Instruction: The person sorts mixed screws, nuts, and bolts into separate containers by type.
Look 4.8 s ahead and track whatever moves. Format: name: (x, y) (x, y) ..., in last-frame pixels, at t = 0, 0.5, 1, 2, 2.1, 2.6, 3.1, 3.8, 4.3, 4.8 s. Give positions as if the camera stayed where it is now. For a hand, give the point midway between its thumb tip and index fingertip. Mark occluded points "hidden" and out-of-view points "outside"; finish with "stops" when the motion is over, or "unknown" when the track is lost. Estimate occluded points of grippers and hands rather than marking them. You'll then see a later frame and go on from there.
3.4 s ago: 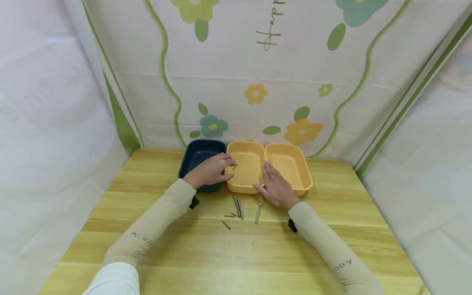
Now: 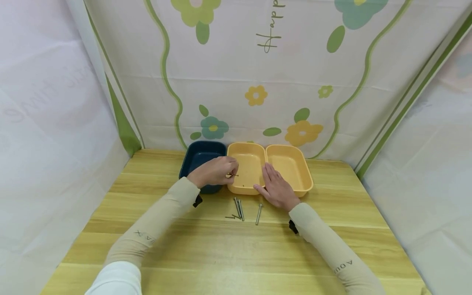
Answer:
left hand: (232, 177) (236, 172) (234, 168) (228, 203) (228, 208) (229, 223) (229, 223) (228, 220) (230, 197) unknown

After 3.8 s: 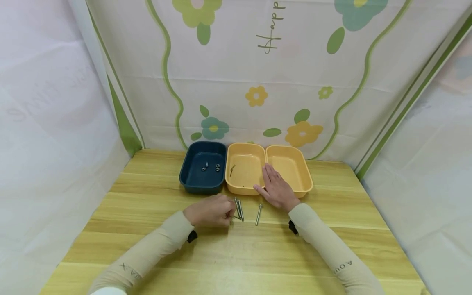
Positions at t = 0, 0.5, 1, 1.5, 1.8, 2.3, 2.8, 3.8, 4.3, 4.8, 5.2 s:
left hand: (228, 220) (230, 197) unknown

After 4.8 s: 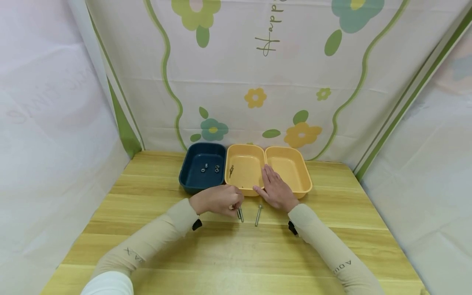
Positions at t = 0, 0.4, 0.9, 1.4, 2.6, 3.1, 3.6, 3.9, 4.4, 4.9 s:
small dark screw: hidden hidden (237, 181) (237, 171) hidden hidden hidden hidden hidden hidden
left hand: (236, 212) (235, 196) (235, 183) (235, 173) (237, 174) (239, 195) (234, 207) (234, 207) (235, 208) (229, 214)
right hand: (259, 179) (259, 179) (259, 179) (259, 179) (259, 178) (271, 175) (296, 176) (300, 179) (301, 181) unknown

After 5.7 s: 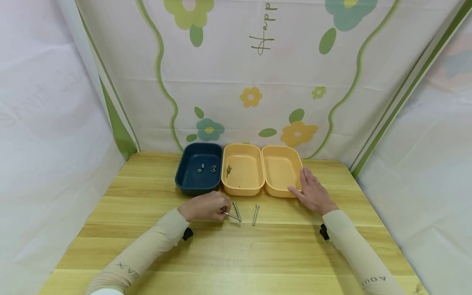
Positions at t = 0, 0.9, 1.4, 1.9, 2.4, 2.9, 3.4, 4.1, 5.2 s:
long silver bolt: (232, 216) (246, 194) (253, 183) (264, 177) (274, 178) (291, 180) stops
long silver bolt: (237, 211) (237, 211) (237, 211) (237, 211) (237, 211) (237, 211) (237, 211) (237, 211) (236, 220)
left hand: (224, 217) (238, 194) (246, 184) (258, 177) (270, 178) (267, 175) (250, 189) (236, 207) (229, 221)

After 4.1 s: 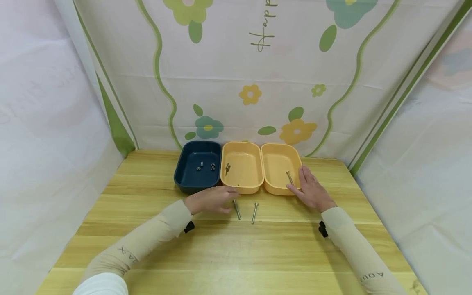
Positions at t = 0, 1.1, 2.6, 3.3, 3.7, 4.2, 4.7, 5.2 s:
long silver bolt: (237, 210) (236, 219) (257, 186) (273, 175) (275, 177) (291, 181) stops
left hand: (236, 206) (228, 220) (250, 186) (266, 177) (269, 178) (270, 173) (262, 186) (258, 202)

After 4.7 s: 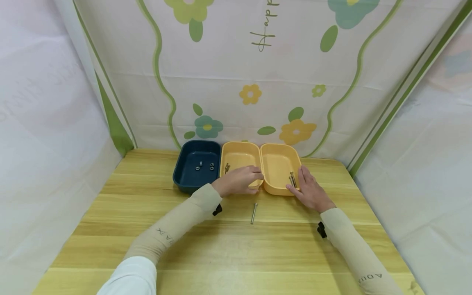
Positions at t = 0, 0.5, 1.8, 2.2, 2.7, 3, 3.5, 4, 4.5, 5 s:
long silver bolt: (254, 213) (254, 213) (248, 214) (247, 216) (247, 205) (249, 195) (255, 180) (265, 171) (271, 170) (277, 175)
left hand: (262, 187) (257, 202) (244, 220) (242, 220) (242, 208) (244, 198) (250, 183) (261, 172) (267, 172) (272, 176)

